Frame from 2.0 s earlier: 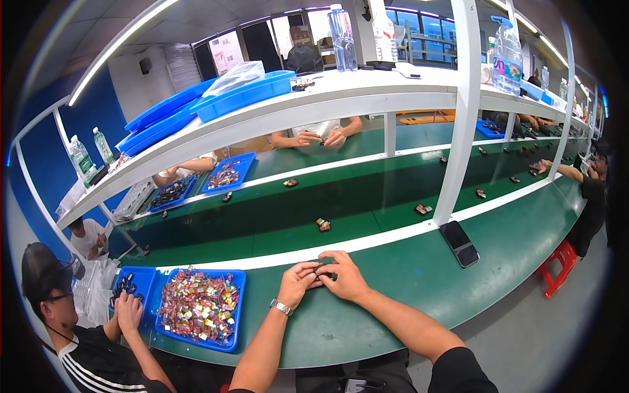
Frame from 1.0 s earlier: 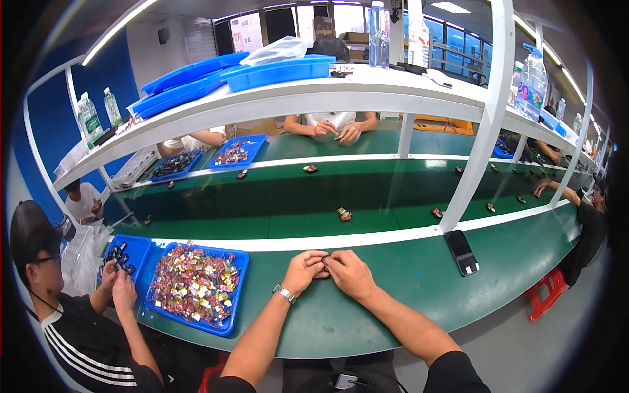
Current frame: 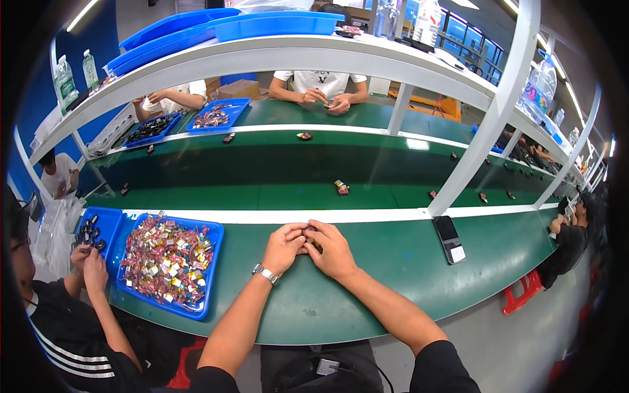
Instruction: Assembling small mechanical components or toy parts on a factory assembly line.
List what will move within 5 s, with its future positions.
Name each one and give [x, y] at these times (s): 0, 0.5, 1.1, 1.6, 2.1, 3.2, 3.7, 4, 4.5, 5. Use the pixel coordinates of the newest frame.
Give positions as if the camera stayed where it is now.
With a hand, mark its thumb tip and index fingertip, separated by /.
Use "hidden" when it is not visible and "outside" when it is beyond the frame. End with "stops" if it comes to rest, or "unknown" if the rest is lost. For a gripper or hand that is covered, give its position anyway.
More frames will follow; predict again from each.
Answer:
small black housing with wired circuit and battery: [309, 237] [310, 193] [403, 193] stops
small black housing with wired circuit and battery: [341, 188] [339, 209] [336, 230] [332, 254] [328, 243] stops
right hand: [309, 245]/[309, 232] [317, 192]/[327, 176] [332, 235]/[339, 207] [328, 249]/[321, 228] [320, 244]/[317, 238] [320, 251]/[318, 247] [316, 250]/[315, 246] stops

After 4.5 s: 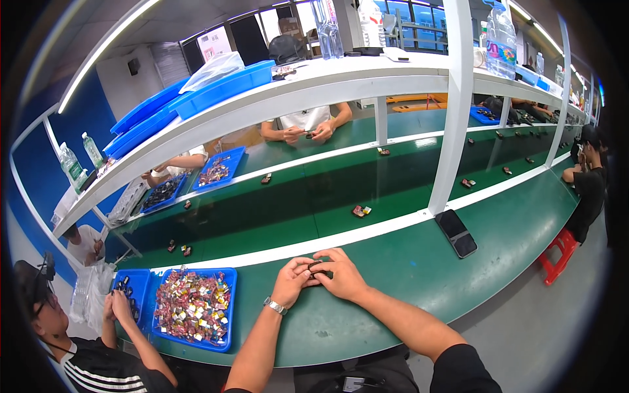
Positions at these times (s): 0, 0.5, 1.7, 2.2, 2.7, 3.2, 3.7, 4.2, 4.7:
small black housing with wired circuit and battery: [313, 271] [312, 271] [314, 270] [315, 270] [315, 269] [311, 263] [348, 215] [377, 209] [377, 209]
left hand: [309, 271]/[311, 262] [308, 272]/[310, 262] [310, 270]/[313, 259] [309, 270]/[313, 260] [311, 269]/[313, 259] [307, 266]/[308, 254] [308, 265]/[310, 262] [301, 263]/[299, 270] [315, 266]/[310, 266]
right hand: [318, 276]/[313, 270] [319, 275]/[313, 270] [320, 270]/[316, 266] [321, 272]/[316, 266] [319, 270]/[316, 266] [313, 271]/[311, 259] [338, 219]/[341, 211] [307, 227]/[306, 216] [236, 249]/[229, 229]

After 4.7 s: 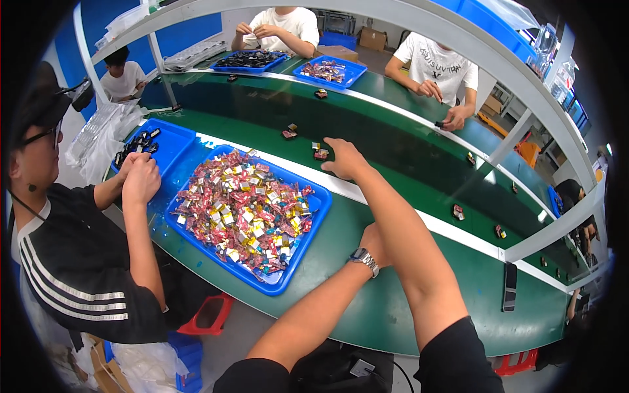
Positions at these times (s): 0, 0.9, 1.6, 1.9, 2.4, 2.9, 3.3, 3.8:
small black housing with wired circuit and battery: [320, 152] [440, 247] [436, 249] [439, 251] [436, 247] [434, 245] [437, 249] [433, 251]
left hand: [408, 239]/[400, 234] [393, 217]/[390, 219] [400, 234]/[404, 225] stops
right hand: [324, 165]/[326, 139] [409, 251]/[420, 219] [418, 234]/[417, 224] [419, 237]/[422, 230] [413, 244]/[414, 237] [412, 246]/[413, 241] [411, 246]/[409, 242] [409, 239]/[406, 238]

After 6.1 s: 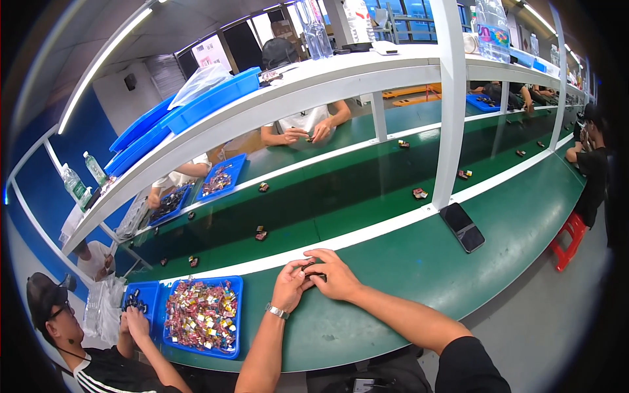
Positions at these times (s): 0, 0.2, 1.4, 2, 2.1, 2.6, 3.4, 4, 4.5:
right hand: [313, 276]/[307, 272] [316, 274]/[311, 268] [316, 273]/[315, 270] [317, 273]/[313, 266] [321, 270]/[318, 262] [315, 275]/[322, 269] [318, 270]/[324, 266] stops

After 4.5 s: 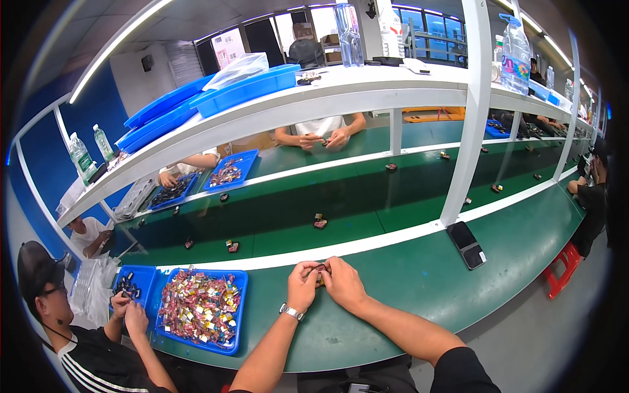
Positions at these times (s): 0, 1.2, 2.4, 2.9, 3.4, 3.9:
small black housing with wired circuit and battery: [320, 274] [324, 273] [320, 275] [321, 273] [341, 251] hidden
right hand: [325, 273]/[329, 265] [323, 274]/[329, 265] [319, 276]/[324, 264] [322, 273]/[329, 263] [349, 248]/[357, 241] [382, 207]/[389, 199]

